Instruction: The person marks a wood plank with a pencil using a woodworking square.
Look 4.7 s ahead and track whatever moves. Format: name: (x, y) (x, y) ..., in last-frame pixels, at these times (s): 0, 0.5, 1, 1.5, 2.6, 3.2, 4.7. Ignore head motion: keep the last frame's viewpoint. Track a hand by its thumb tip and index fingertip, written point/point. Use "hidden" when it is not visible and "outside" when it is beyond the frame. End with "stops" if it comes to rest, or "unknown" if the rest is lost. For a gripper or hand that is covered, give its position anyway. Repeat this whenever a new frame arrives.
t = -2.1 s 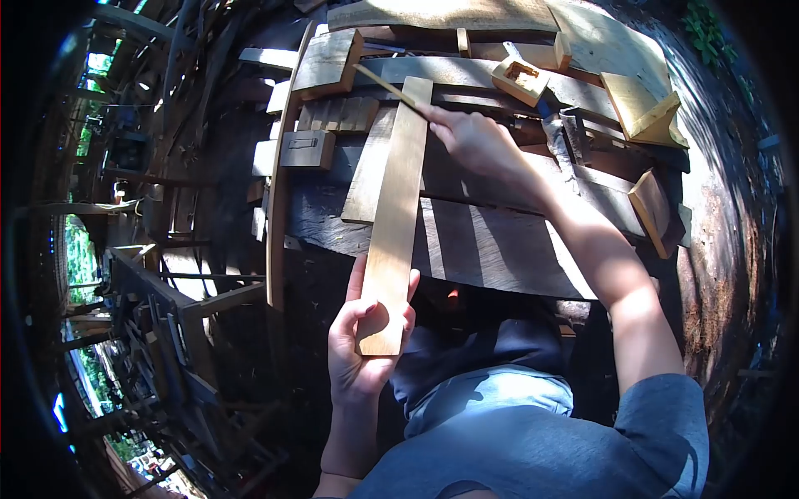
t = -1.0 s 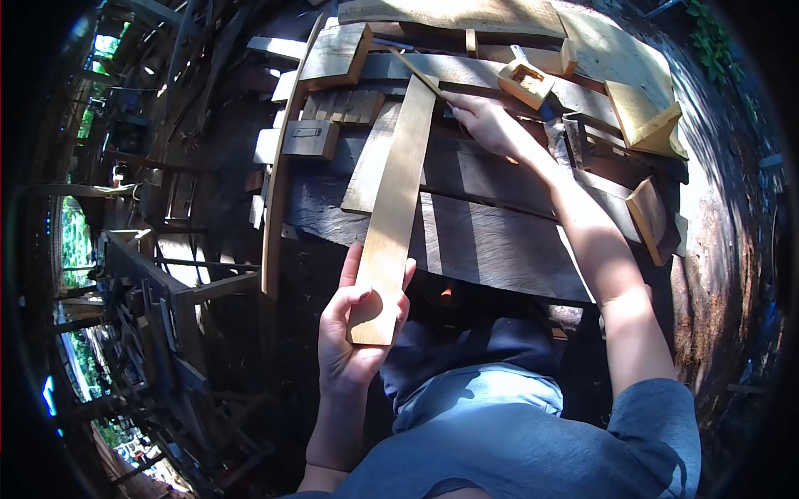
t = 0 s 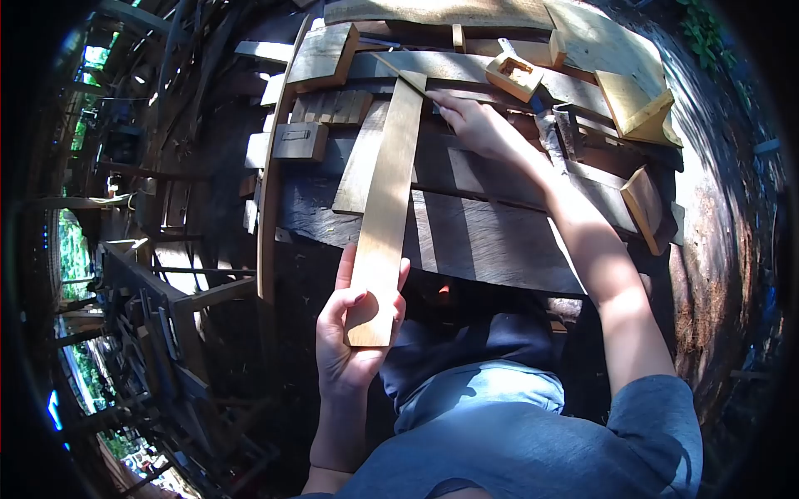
long light wooden plank: (385, 208) (386, 205) (389, 206) (387, 207) (392, 205) (393, 211) (404, 206)
thin flat yellowish hand file: (416, 87) (424, 92) (408, 94) (397, 109) (443, 70) (376, 205) (385, 146)
left hand: (357, 296)/(357, 246) (357, 296)/(353, 243) (358, 296)/(355, 244) (359, 296)/(354, 244) (369, 283)/(405, 257) (375, 274)/(412, 268) (400, 276)/(404, 247)
right hand: (444, 106)/(430, 90) (455, 124)/(442, 106) (443, 124)/(431, 103) (442, 148)/(425, 125) (463, 80)/(453, 86) (448, 254)/(415, 212) (449, 194)/(410, 159)

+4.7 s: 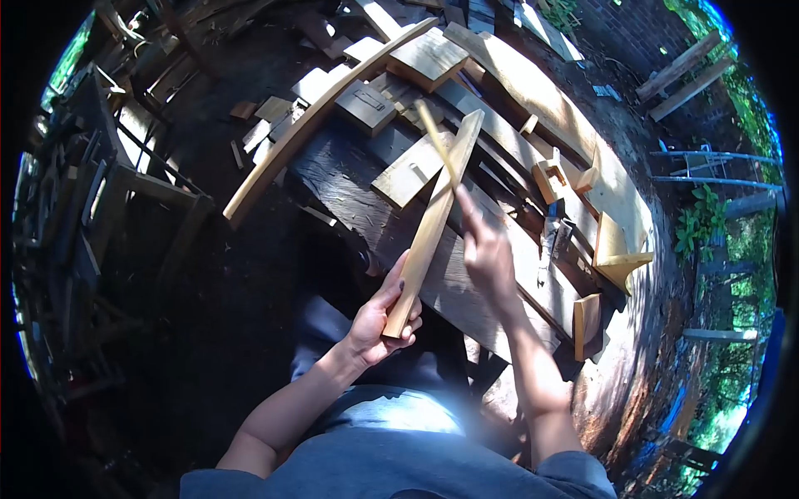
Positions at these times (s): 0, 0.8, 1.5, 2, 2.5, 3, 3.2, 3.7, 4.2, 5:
thin flat yellowish hand file: (449, 167) (450, 174) (453, 162) (458, 148) (473, 127) (451, 173) (477, 128) (473, 126) (478, 124) (450, 156)
left hand: (397, 277)/(406, 254) (408, 291)/(418, 269) (401, 287)/(413, 266) (398, 285)/(411, 265) (395, 275)/(411, 259) (426, 264)/(426, 213) (427, 264)/(425, 212) (429, 267)/(427, 208) (422, 257)/(427, 202) (418, 257)/(420, 205)
right hand: (470, 235)/(461, 191) (471, 241)/(468, 196) (470, 224)/(463, 181) (475, 211)/(471, 170) (479, 169)/(479, 139) (470, 236)/(469, 194) (486, 167)/(485, 133) (487, 171)/(484, 139) (490, 166)/(487, 142) (470, 215)/(462, 177)

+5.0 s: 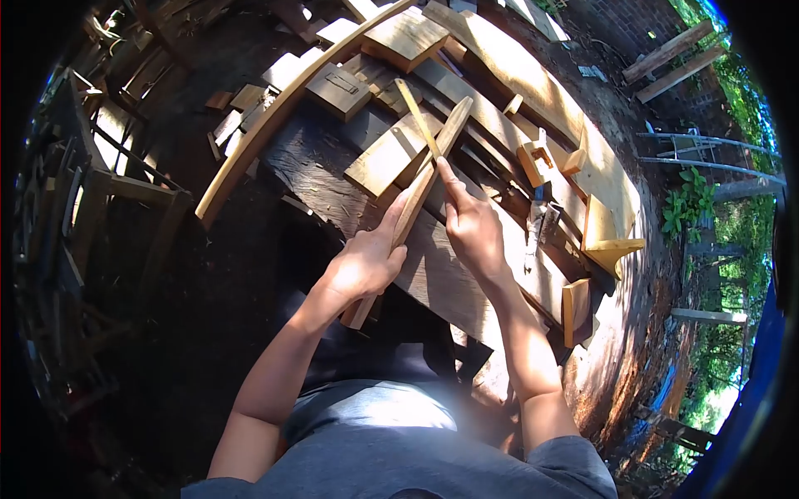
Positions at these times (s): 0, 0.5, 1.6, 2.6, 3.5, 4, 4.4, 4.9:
long light wooden plank: (407, 210) (407, 209) (446, 235) (442, 239) (445, 236) stops
thin flat yellowish hand file: (429, 140) (439, 128) (484, 163) (483, 162) (489, 164) (493, 171) (502, 151) (495, 169)
left hand: (397, 248)/(398, 193) (397, 249)/(400, 193) (430, 278)/(428, 226) stops
right hand: (452, 203)/(442, 162) (459, 182)/(452, 145) (489, 214)/(498, 180) (494, 216)/(493, 185) (495, 209)/(496, 182) (493, 216)/(500, 186) (502, 200)/(503, 176) (500, 213)/(498, 192)

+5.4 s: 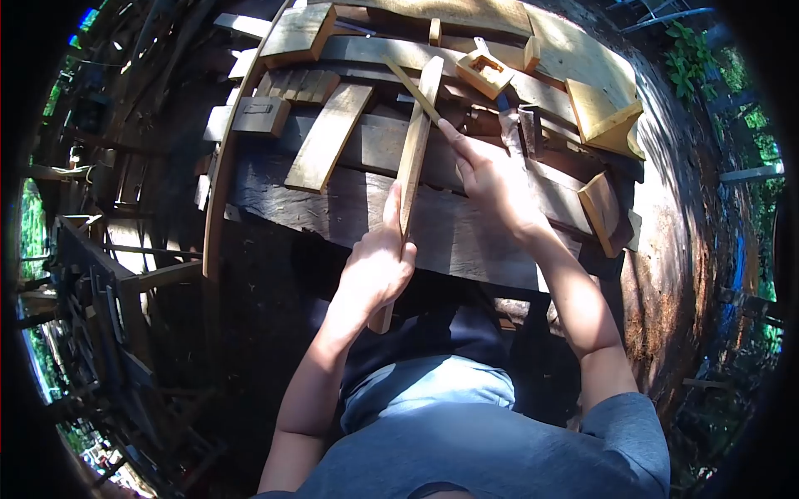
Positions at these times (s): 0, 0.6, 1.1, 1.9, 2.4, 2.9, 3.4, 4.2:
thin flat yellowish hand file: (427, 107) (420, 96) (433, 65) (427, 63) (437, 65) (430, 59) stops
right hand: (454, 152)/(440, 116) (452, 140)/(439, 110) (447, 108)/(444, 87) (450, 102)/(445, 83) (455, 105)/(450, 86) (447, 91)/(441, 72) (447, 88)/(437, 69) (443, 85)/(441, 75)

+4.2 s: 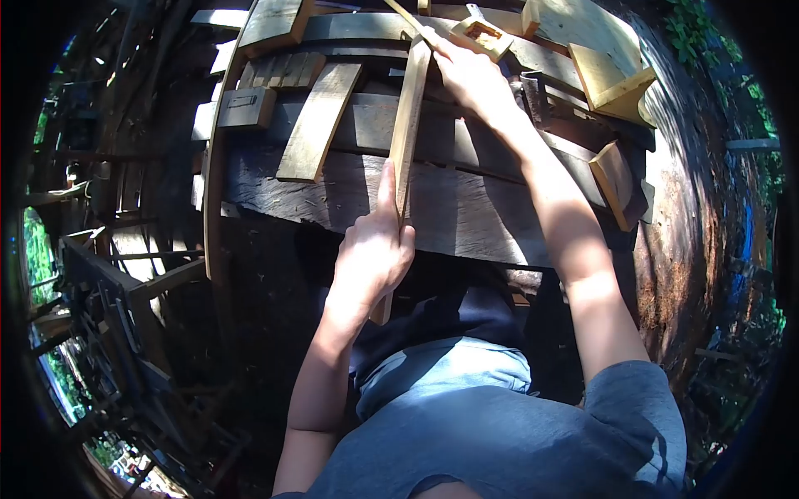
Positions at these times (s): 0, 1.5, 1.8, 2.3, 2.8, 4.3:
thin flat yellowish hand file: (418, 26) (420, 24) (417, 52) (418, 41) (425, 42) (418, 26)
right hand: (437, 56)/(434, 45) (441, 59)/(441, 49) (448, 100)/(437, 71) (445, 88)/(436, 59) (444, 82)/(437, 61) (439, 68)/(430, 43)

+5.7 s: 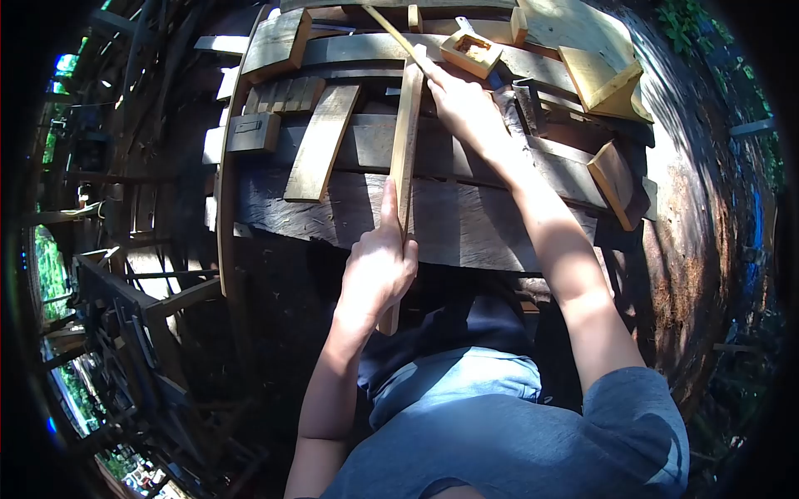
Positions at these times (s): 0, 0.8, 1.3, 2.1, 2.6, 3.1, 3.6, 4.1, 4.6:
thin flat yellowish hand file: (406, 45) (400, 90) (407, 88) (414, 61) (441, 63) (414, 52) (407, 54) (408, 64) (406, 79)
right hand: (436, 86)/(428, 67) (438, 134)/(417, 98) (442, 129)/(427, 99) (437, 103)/(433, 78) (461, 101)/(457, 84) (442, 98)/(434, 70) (435, 94)/(424, 68) (438, 100)/(426, 73) (447, 125)/(433, 97)

